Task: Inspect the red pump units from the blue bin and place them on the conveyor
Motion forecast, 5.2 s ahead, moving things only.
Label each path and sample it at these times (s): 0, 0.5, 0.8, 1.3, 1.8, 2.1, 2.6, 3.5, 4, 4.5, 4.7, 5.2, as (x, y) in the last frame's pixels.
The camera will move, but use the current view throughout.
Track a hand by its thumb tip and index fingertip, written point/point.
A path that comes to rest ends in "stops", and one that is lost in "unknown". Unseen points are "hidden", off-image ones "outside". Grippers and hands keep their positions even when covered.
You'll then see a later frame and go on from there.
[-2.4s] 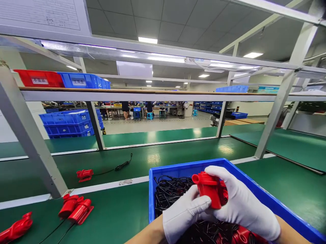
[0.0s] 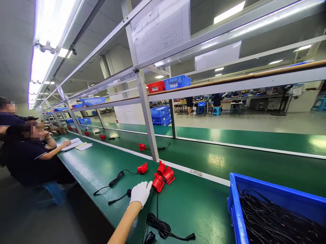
red pump with black cord: outside outside outside outside outside outside outside outside (213, 144) (225, 156) stops
left hand: (151, 182)/(148, 187) (229, 184)/(223, 179) outside outside outside outside outside (215, 165)/(211, 161) (216, 180)/(217, 179) (212, 174)/(213, 175) (202, 161)/(202, 159) outside

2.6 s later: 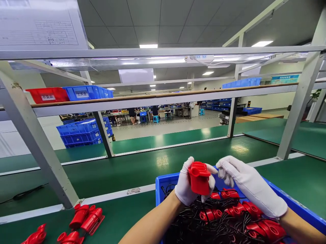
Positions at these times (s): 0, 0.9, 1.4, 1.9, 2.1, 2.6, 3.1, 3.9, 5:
red pump with black cord: (200, 178) (189, 158) (122, 166) (121, 183) stops
red pump with black cord: hidden hidden hidden (225, 192) (225, 192) (251, 191) (198, 175) (209, 183) (190, 163)
left hand: (190, 157)/(216, 174) (145, 179)/(143, 175) (151, 192)/(152, 190) (147, 188)/(148, 188) (134, 179)/(136, 177) (208, 172)/(210, 172) (186, 159)/(215, 174) (222, 210)/(201, 167) (191, 174)/(186, 164)
right hand: (220, 161)/(220, 171) (216, 159)/(215, 154) (149, 162)/(155, 159) (168, 151)/(174, 151) (226, 176)/(231, 176) (244, 180)/(259, 190) (216, 160)/(222, 180) (218, 192)/(211, 187) (193, 154)/(199, 154)

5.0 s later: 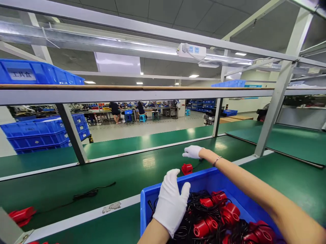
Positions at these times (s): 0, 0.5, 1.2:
red pump with black cord: (219, 198) (219, 200) (252, 219)
left hand: (185, 183)/(178, 171) (188, 185)/(183, 176) (204, 170)/(215, 180)
right hand: (184, 156)/(190, 156) (217, 204)/(222, 198) (217, 168)/(231, 187)

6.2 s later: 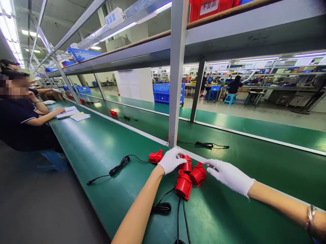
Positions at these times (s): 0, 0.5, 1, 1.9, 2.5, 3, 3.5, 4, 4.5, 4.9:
left hand: (185, 161)/(185, 157) (184, 161)/(186, 158) (184, 161)/(186, 157) (186, 162)/(189, 159) (172, 147)/(175, 143) unknown
right hand: (209, 168)/(204, 164) (212, 174)/(209, 172) (202, 183)/(205, 167) (199, 186)/(194, 166) outside/(323, 205) unknown

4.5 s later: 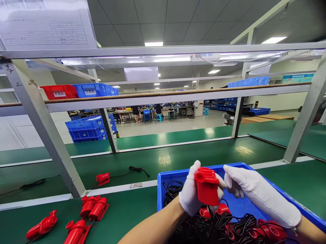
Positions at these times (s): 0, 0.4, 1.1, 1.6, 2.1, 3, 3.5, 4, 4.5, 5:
red pump with black cord: (207, 186) (209, 177) (185, 120) (127, 192) stops
red pump with black cord: hidden hidden hidden hidden (265, 228) (234, 170) (185, 184) (197, 189) (225, 177) (232, 130)
left hand: (194, 160)/(225, 187) (208, 184)/(204, 170) (190, 189)/(186, 185) (187, 184)/(185, 189) (189, 189)/(186, 191) (213, 177)/(202, 163) (177, 162)/(207, 179) (188, 182)/(196, 173) (195, 180)/(183, 159) (186, 177)/(184, 165)
right hand: (224, 166)/(230, 188) (222, 183)/(225, 195) (206, 117)/(218, 119) (181, 156)/(187, 157) (252, 207)/(257, 213) (238, 158)/(247, 175) (213, 165)/(216, 184) (215, 186)/(216, 202) (235, 184)/(226, 178) (231, 131)/(237, 132)

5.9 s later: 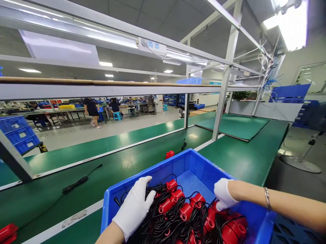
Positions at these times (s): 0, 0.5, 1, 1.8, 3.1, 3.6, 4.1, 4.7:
red pump with black cord: (218, 205) (221, 197) (157, 183) (159, 218) (196, 125) (194, 128) (183, 147) (176, 153)
left hand: (150, 191)/(150, 179) (154, 188)/(156, 182) (140, 166)/(172, 174) outside/(154, 193) unknown
right hand: (218, 209)/(226, 205) (219, 186)/(230, 194) (169, 157)/(176, 178) (170, 228)/(176, 226) (197, 124)/(199, 125) (194, 128)/(197, 130) (183, 144)/(185, 145) (199, 223)/(204, 220)

